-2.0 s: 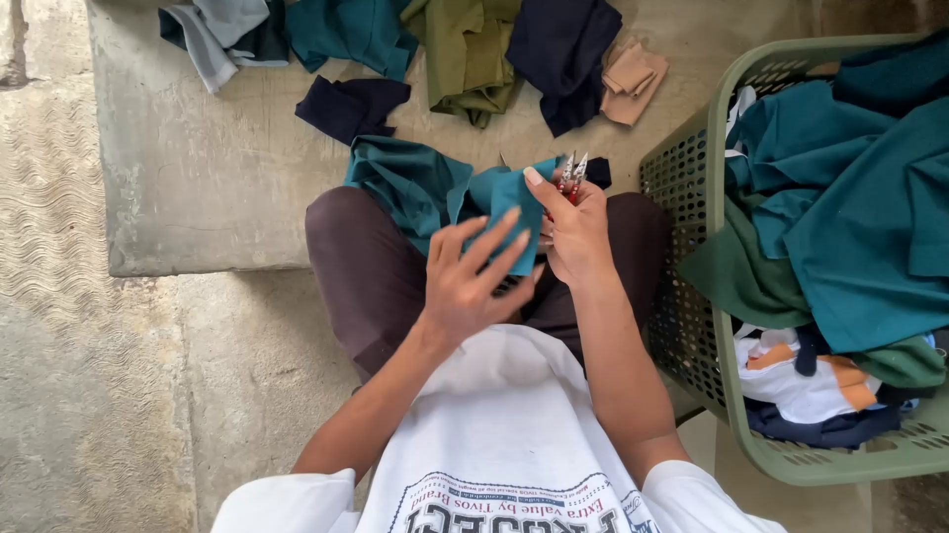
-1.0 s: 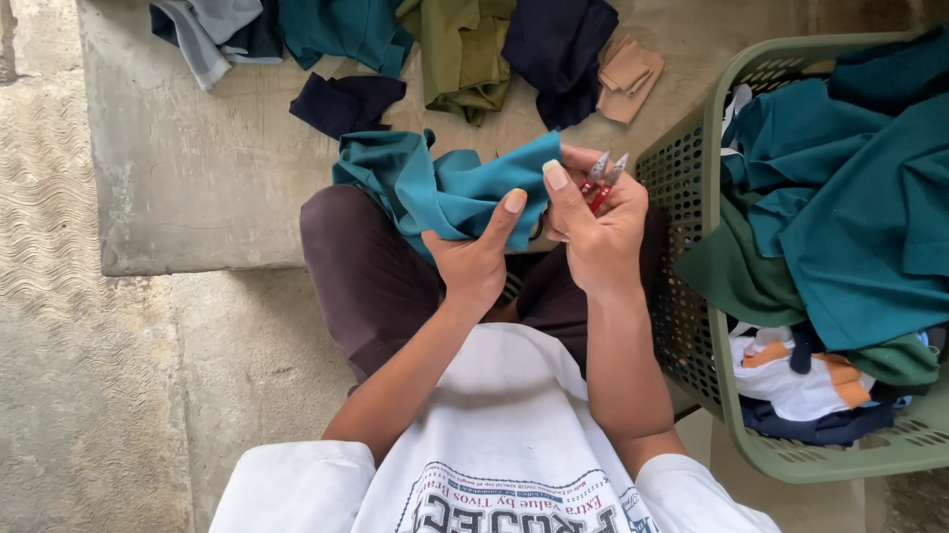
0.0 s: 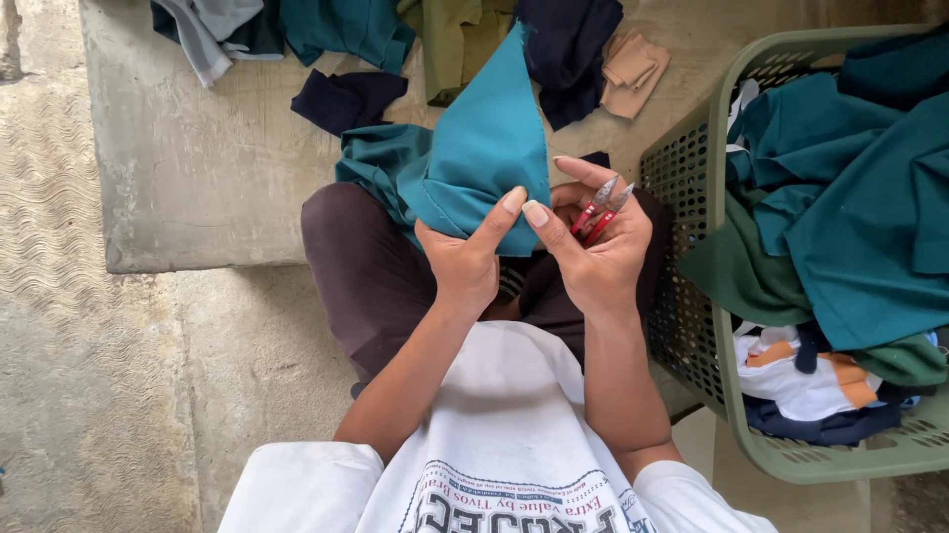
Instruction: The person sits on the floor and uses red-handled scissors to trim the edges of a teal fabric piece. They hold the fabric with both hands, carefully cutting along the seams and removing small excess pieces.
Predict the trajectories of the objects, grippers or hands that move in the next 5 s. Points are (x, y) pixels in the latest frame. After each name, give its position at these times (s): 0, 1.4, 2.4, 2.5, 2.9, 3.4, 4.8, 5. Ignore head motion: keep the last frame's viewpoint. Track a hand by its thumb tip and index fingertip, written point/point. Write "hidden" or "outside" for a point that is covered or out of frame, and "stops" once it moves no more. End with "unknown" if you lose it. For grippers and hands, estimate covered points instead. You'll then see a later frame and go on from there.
left hand: (526, 197)/(497, 205) (544, 215)/(518, 215) (543, 218)/(522, 235) stops
right hand: (534, 208)/(564, 164) (570, 220)/(542, 200) (572, 220)/(540, 215) (572, 220)/(538, 225) (572, 221)/(539, 213) (570, 220)/(540, 208) (567, 220)/(539, 216) (570, 220)/(540, 219)

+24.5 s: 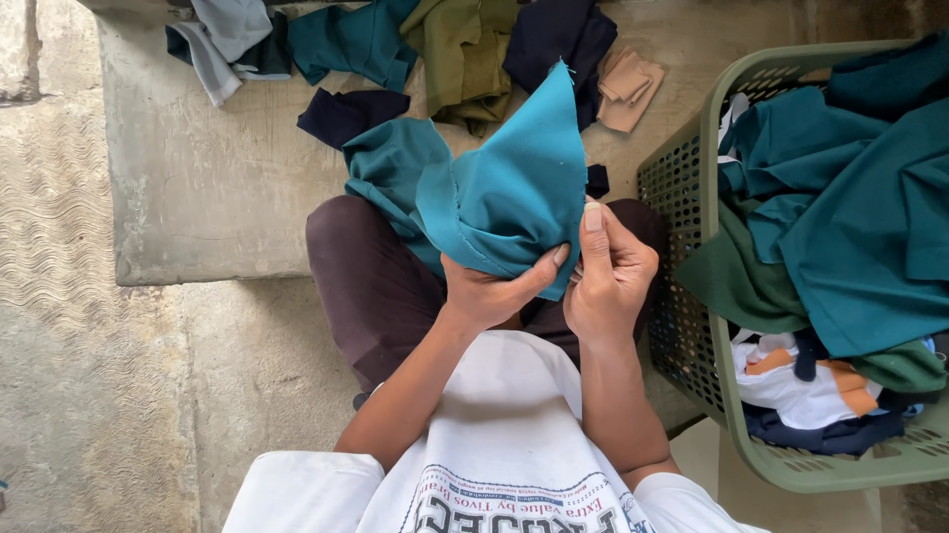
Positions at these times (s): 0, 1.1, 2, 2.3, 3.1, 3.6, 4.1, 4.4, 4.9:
teal fabric piece: (497, 190) (496, 191) (492, 192) (491, 193) (487, 193) (483, 207) (474, 204) (469, 193) (469, 196)
red-handled thread scissors: (587, 200) (588, 200) (651, 213) (630, 210) (629, 205) (607, 225) (613, 238) (574, 241) hidden
left hand: (560, 253)/(547, 242) (558, 257)/(547, 242) (555, 264)/(539, 231) (564, 262)/(546, 230) (545, 272)/(533, 216) (509, 192)/(531, 200) (550, 221)/(540, 218) (529, 202)/(515, 209) (554, 196)/(535, 225)
right hand: (587, 220)/(568, 206) (587, 217)/(569, 203) (611, 183)/(595, 184) (583, 192)/(577, 193) (575, 193)/(575, 191) (557, 211)/(564, 211) (573, 240)/(569, 210) (598, 226)/(564, 183) (572, 241)/(555, 206)

